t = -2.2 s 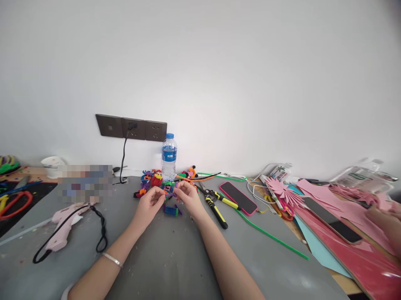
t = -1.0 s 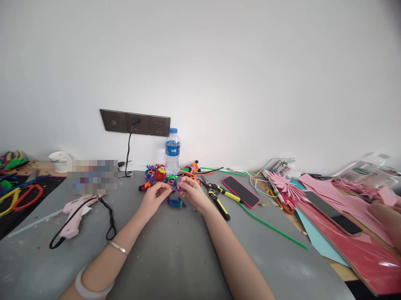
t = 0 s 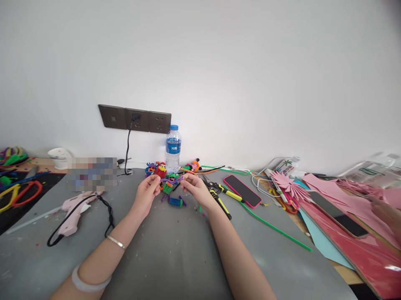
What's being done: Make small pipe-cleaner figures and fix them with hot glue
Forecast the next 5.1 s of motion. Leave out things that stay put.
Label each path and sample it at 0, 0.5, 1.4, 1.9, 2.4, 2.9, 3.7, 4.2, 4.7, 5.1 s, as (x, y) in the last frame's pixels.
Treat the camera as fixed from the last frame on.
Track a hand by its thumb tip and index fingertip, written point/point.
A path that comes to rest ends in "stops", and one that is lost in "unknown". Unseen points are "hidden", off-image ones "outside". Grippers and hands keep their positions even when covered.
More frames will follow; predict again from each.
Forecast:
purple pipe cleaner: (172, 181) (164, 180) (165, 183) (194, 165) (197, 176) (192, 178) (189, 186) (191, 184) (188, 185) (188, 184)
left hand: (162, 177)/(160, 180) (153, 173)/(151, 175) (155, 174)/(153, 175) (168, 190)/(165, 197) (168, 199)/(168, 201) (168, 186)/(167, 187) (170, 189)/(169, 189) (170, 188)/(163, 184) (171, 189)/(167, 186) (171, 189)/(163, 189)
right hand: (181, 180)/(182, 182) (180, 186)/(176, 188) (174, 190)/(174, 191) (189, 173)/(189, 178) (182, 178)/(186, 180) (182, 179)/(182, 180) (175, 186)/(178, 187) (177, 183)/(178, 182) (173, 186)/(177, 188) (174, 186)/(176, 188)

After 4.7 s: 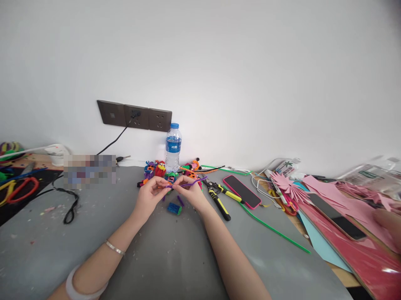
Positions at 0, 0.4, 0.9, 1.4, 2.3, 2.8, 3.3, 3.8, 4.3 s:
purple pipe cleaner: (187, 184) (187, 184) (188, 183) (188, 184) (185, 181) (185, 179) (183, 176) (182, 177) (187, 181)
left hand: (170, 188)/(166, 185) (170, 188)/(162, 188) (170, 189)/(168, 186) (170, 190)/(169, 187) (169, 189)/(166, 187) (170, 189)/(166, 188) (172, 191)/(167, 189) (172, 192)/(168, 187) (172, 189)/(172, 191)

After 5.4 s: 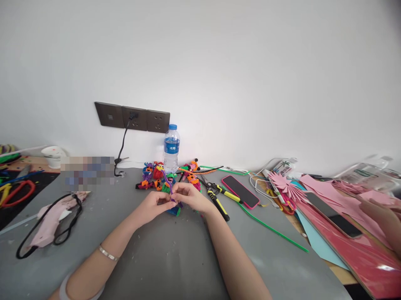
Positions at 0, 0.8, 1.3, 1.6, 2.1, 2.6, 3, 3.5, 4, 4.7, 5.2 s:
purple pipe cleaner: (169, 184) (183, 183) (184, 183) (183, 191) (181, 193) (180, 190) (179, 185) stops
left hand: (176, 202)/(175, 208) (169, 191)/(169, 190) (169, 189)/(168, 184) (167, 187)/(164, 187) (164, 185)/(162, 184) (163, 183)/(161, 184) (166, 187)/(159, 190) (167, 187)/(162, 186) (173, 193)/(168, 194) (176, 195)/(173, 194) (171, 193)/(170, 192)
right hand: (171, 196)/(174, 197) (172, 190)/(174, 189) (174, 187)/(177, 187) (170, 188)/(175, 191) (168, 190)/(172, 194) (168, 191)/(171, 193) (168, 190)/(169, 189) (171, 189)/(170, 189) (172, 192)/(175, 193) (174, 189)/(176, 191) (174, 188)/(175, 189)

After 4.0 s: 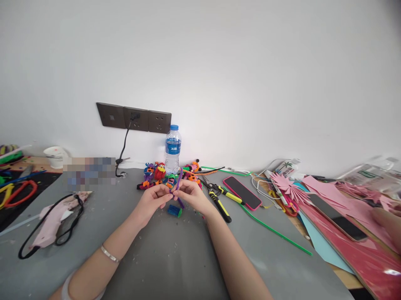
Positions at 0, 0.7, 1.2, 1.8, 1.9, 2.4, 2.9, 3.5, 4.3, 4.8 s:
purple pipe cleaner: (178, 183) (180, 184) (181, 184) (181, 183) (181, 183) (181, 181) (176, 192) (176, 189) (181, 192) (180, 188)
left hand: (175, 194)/(170, 195) (177, 195)/(174, 195) (172, 193)/(172, 193) (171, 194)/(171, 194) (171, 193)/(171, 194) (173, 190)/(171, 187) (167, 186)/(167, 189) (169, 187)/(169, 190) (178, 199)/(180, 206) (179, 197)/(175, 205)
right hand: (174, 193)/(176, 194) (175, 190)/(177, 192) (175, 189)/(176, 190) (173, 187)/(175, 188) (174, 187)/(174, 188) (175, 184)/(177, 185) (171, 191)/(168, 194) (170, 191)/(170, 192) (178, 195)/(178, 194) (176, 193)/(178, 192)

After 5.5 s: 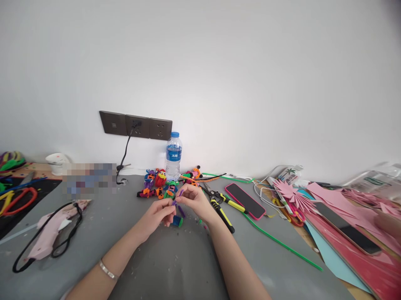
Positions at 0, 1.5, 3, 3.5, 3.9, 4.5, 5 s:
purple pipe cleaner: (179, 197) (179, 200) (173, 196) (170, 197) (174, 201) (176, 204) (176, 205)
left hand: (178, 206)/(173, 215) (175, 203)/(171, 219) (169, 194)/(170, 201) (167, 194)/(168, 199) (175, 203)/(175, 208) (180, 210)/(176, 217) (176, 209)/(173, 218)
right hand: (177, 200)/(180, 197) (175, 201)/(176, 201) (174, 198)/(174, 201) (173, 200)/(169, 200) (175, 199)/(174, 201) (177, 205)/(176, 206) (176, 206)/(174, 207)

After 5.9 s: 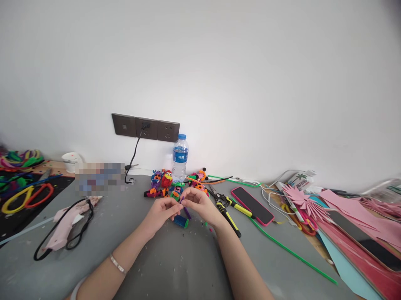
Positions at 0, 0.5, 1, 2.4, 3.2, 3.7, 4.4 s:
purple pipe cleaner: (181, 203) (181, 204) (181, 205) (180, 202) (176, 199) (176, 197) (177, 200)
left hand: (182, 204)/(179, 212) (183, 205)/(180, 212) (183, 202)/(181, 208) (182, 202)/(179, 206) (176, 195)/(174, 199) (176, 195)/(174, 198) (174, 200)/(173, 203)

